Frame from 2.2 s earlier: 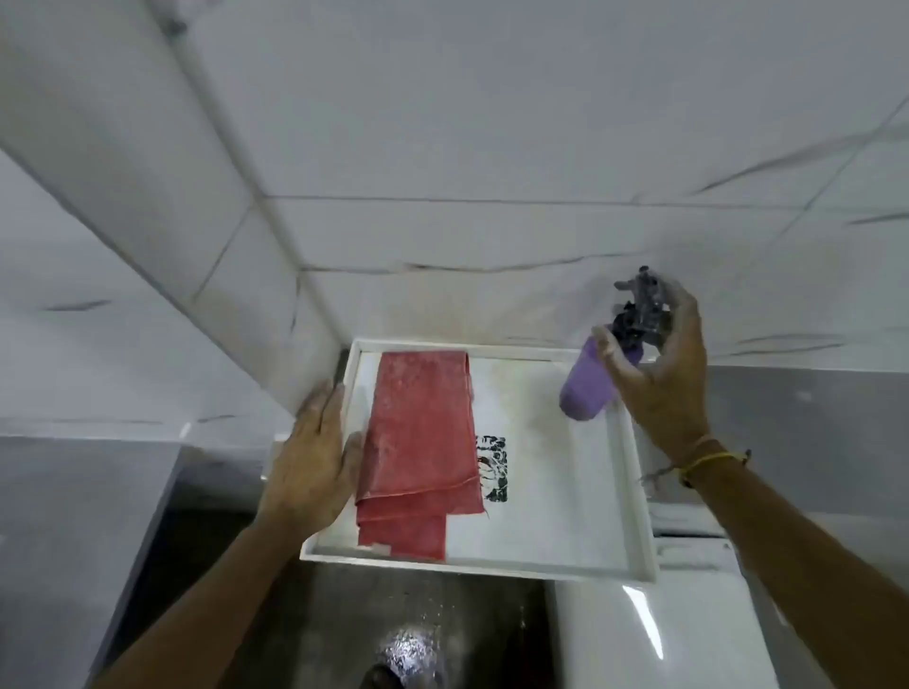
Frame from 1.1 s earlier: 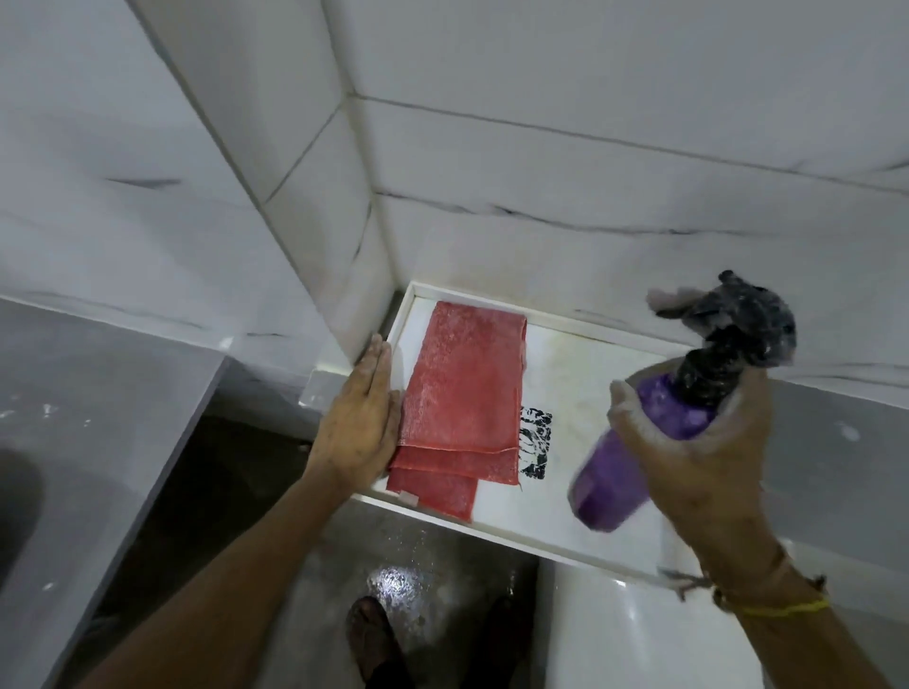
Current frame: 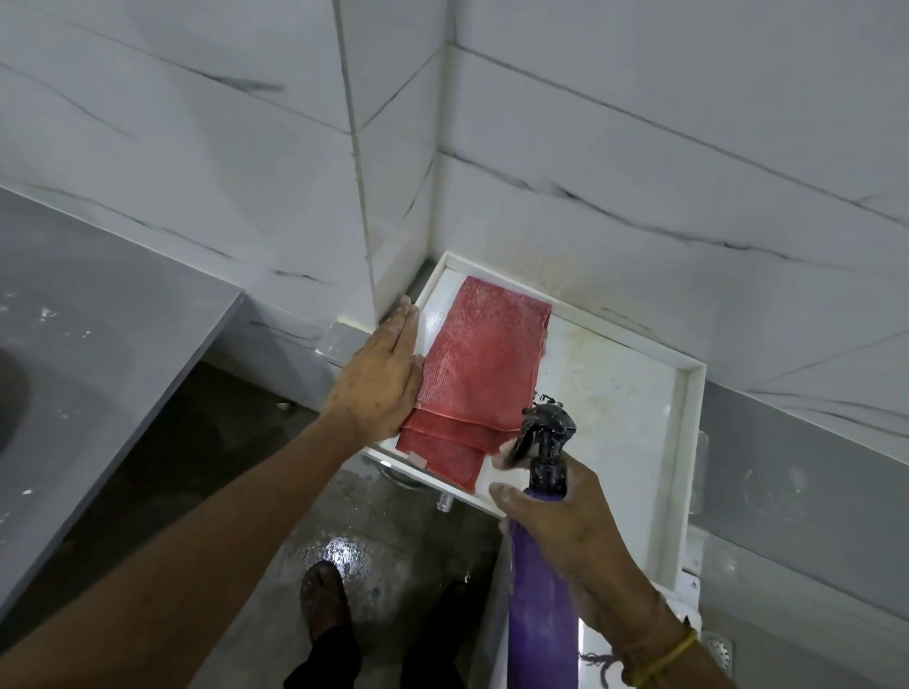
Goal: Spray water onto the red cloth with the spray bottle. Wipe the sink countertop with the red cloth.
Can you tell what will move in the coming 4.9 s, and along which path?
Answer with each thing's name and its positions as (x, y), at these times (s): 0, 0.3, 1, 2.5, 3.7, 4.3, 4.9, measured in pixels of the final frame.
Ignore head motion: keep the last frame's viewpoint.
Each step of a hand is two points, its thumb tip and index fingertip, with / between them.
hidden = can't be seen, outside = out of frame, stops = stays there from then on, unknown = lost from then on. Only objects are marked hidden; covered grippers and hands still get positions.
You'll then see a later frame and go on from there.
purple spray bottle: (541, 557) (544, 553) (540, 560) (597, 522) (721, 353) (729, 358) (729, 358)
red cloth: (477, 378) (477, 378) (477, 378) (477, 378) (477, 378) (483, 381) (387, 556)
left hand: (424, 352)/(413, 300) (425, 355)/(414, 301) (426, 355)/(413, 302) (430, 356)/(414, 303) (455, 345)/(449, 322) (515, 295)/(514, 297) (369, 451)/(382, 392)
right hand: (487, 481)/(496, 461) (495, 461)/(504, 451) (496, 460)/(509, 463) (559, 413)/(568, 403) (682, 334)/(741, 314) (619, 520)/(635, 491) (399, 551)/(365, 467)

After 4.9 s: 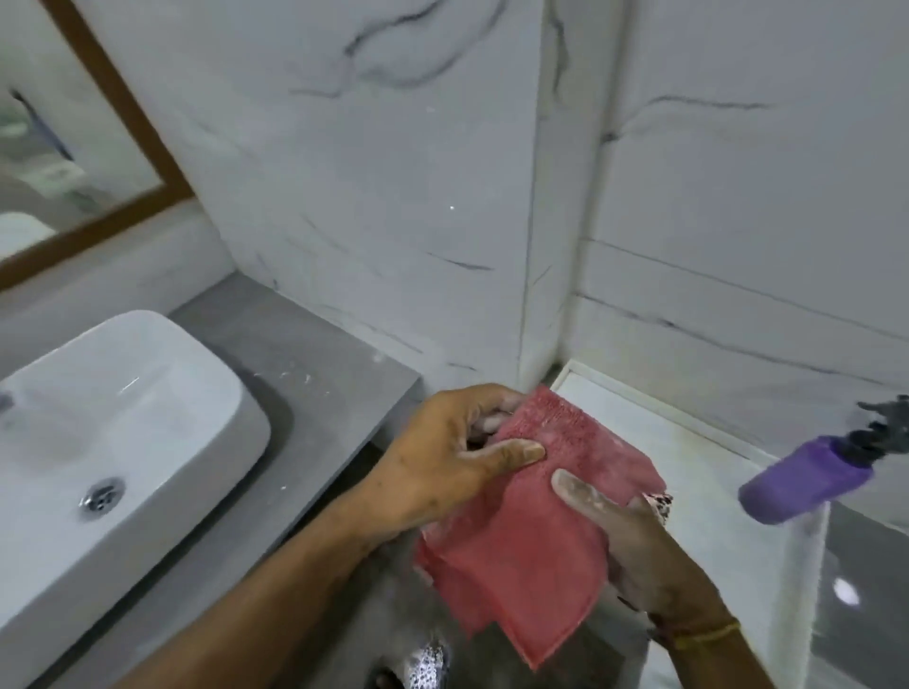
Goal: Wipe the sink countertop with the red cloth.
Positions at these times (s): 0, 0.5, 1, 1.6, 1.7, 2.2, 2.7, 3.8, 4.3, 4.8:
red cloth: (533, 523) (416, 478) (300, 347) (292, 369) (312, 391) (278, 378) (344, 435) hidden outside outside
left hand: (534, 447)/(542, 420) (213, 428)/(231, 422) (148, 412)/(153, 394) (197, 324)/(160, 321) (194, 325)/(162, 321) stops
right hand: (548, 492)/(525, 467) (401, 418)/(404, 403) (255, 330)/(276, 320) (240, 375)/(232, 360) (264, 396)/(249, 376) (236, 383)/(222, 365) (299, 433)/(287, 406) unknown

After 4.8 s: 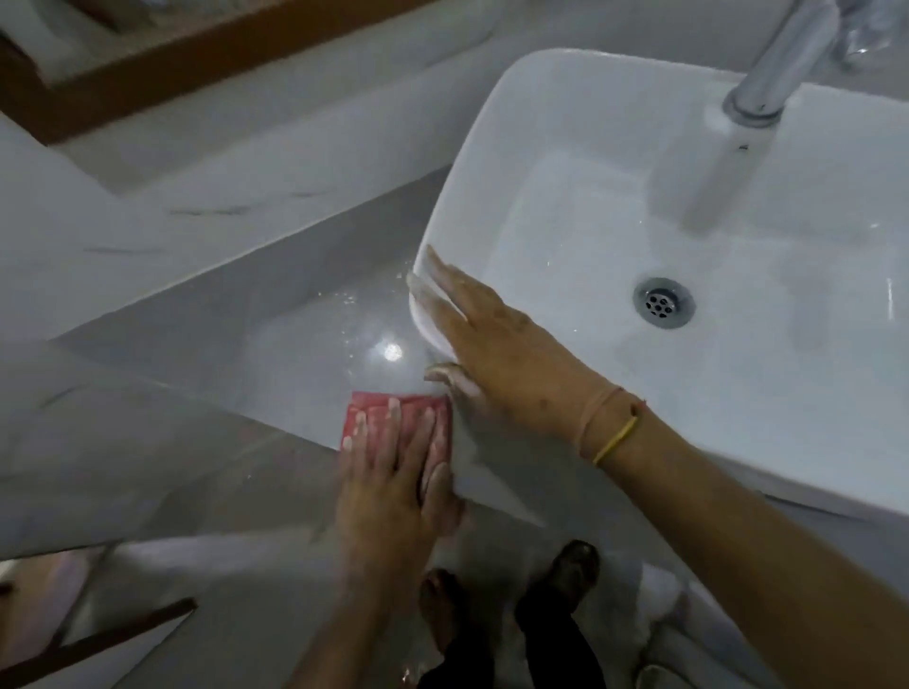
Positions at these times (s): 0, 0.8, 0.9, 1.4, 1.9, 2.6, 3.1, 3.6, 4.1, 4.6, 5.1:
red cloth: (398, 448) (286, 369) (285, 372) (325, 376) (338, 288) (373, 291) (317, 290) (291, 347) (289, 345) (314, 380) (331, 388)
left hand: (439, 472)/(433, 425) (333, 339)/(304, 296) (321, 358)/(303, 320) (360, 362)/(360, 327) (365, 258)/(360, 222) (409, 283)/(432, 251) (343, 267)/(351, 230) (307, 329)/(319, 293) (300, 331)/(312, 304) (318, 383)/(340, 344) (352, 388)/(380, 345)

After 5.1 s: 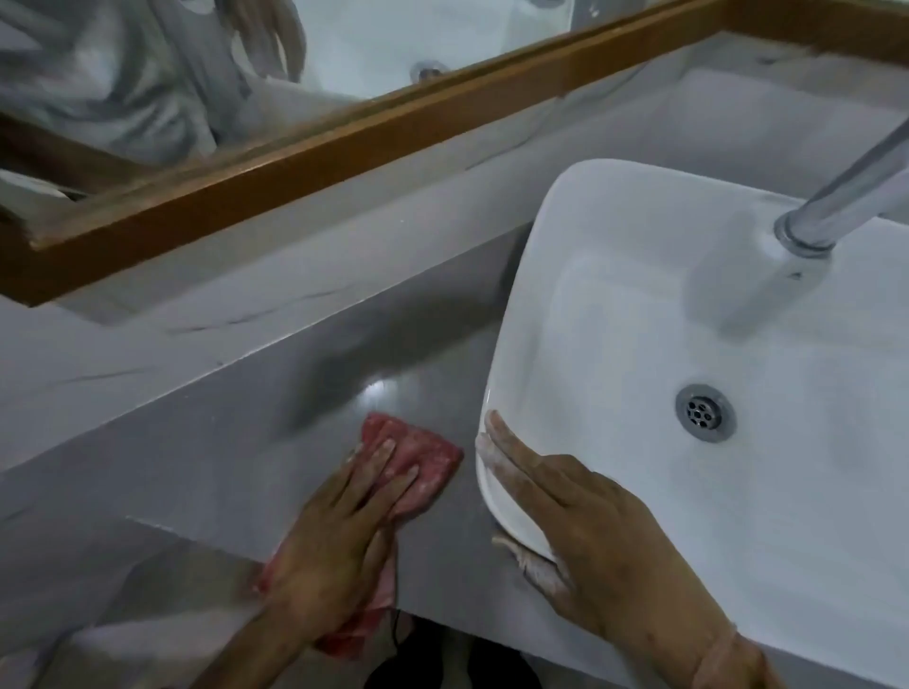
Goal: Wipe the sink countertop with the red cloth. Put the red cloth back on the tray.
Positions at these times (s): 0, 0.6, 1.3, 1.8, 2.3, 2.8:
red cloth: (362, 528) (389, 492) (372, 487) (359, 479) outside outside
left hand: (386, 525)/(413, 470) (403, 465)/(396, 414) (395, 434)/(381, 424) (346, 421)/(352, 398) (526, 596)/(557, 541) outside
right hand: (492, 546)/(480, 432) (503, 541)/(500, 439) (393, 505)/(441, 467) (390, 527)/(399, 525) outside outside

